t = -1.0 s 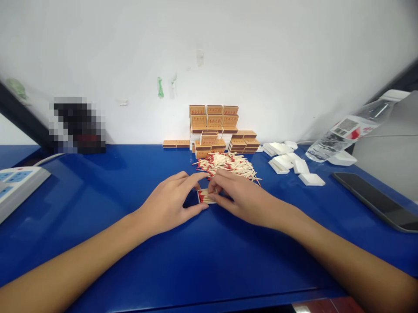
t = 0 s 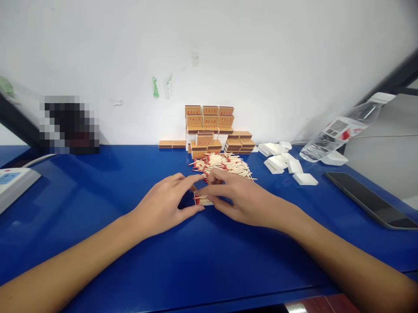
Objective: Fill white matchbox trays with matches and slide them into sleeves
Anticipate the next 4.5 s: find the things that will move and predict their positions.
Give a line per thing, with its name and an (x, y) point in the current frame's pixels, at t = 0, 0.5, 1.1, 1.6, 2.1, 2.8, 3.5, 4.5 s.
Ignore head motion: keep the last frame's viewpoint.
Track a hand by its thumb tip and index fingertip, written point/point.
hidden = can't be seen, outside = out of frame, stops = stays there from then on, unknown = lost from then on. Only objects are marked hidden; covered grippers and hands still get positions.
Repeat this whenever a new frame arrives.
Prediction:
orange matchbox sleeve: (244, 135) (244, 135) (244, 135) (244, 135) (244, 135) (244, 135) hidden (192, 168)
left hand: (203, 205)/(205, 177) (203, 205)/(207, 177) (202, 205)/(204, 182) (203, 207)/(201, 201) (202, 206)/(202, 195) (202, 203)/(202, 198) (201, 200)/(204, 186) (183, 177)/(185, 165)
right hand: (210, 198)/(199, 199) (211, 195)/(211, 198) (212, 193)/(210, 196) (212, 187)/(210, 191) (210, 195)/(210, 198) (253, 139)/(253, 144) unknown

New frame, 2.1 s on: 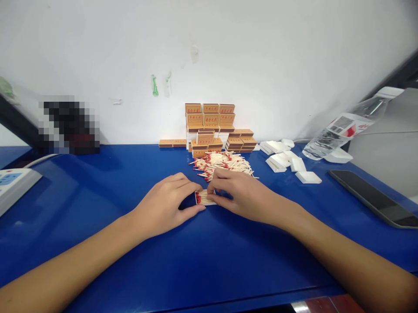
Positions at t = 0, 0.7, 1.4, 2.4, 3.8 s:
white matchbox tray: (206, 198) (206, 198) (206, 198) (206, 195) (218, 173)
orange matchbox sleeve: (246, 132) (246, 132) hidden (192, 168) (196, 173)
left hand: (203, 206)/(202, 195) (202, 203)/(203, 197) (202, 200)/(204, 186) (184, 176)/(186, 165) (188, 178)/(189, 164)
right hand: (211, 194)/(210, 198) (254, 138)/(255, 142) unknown

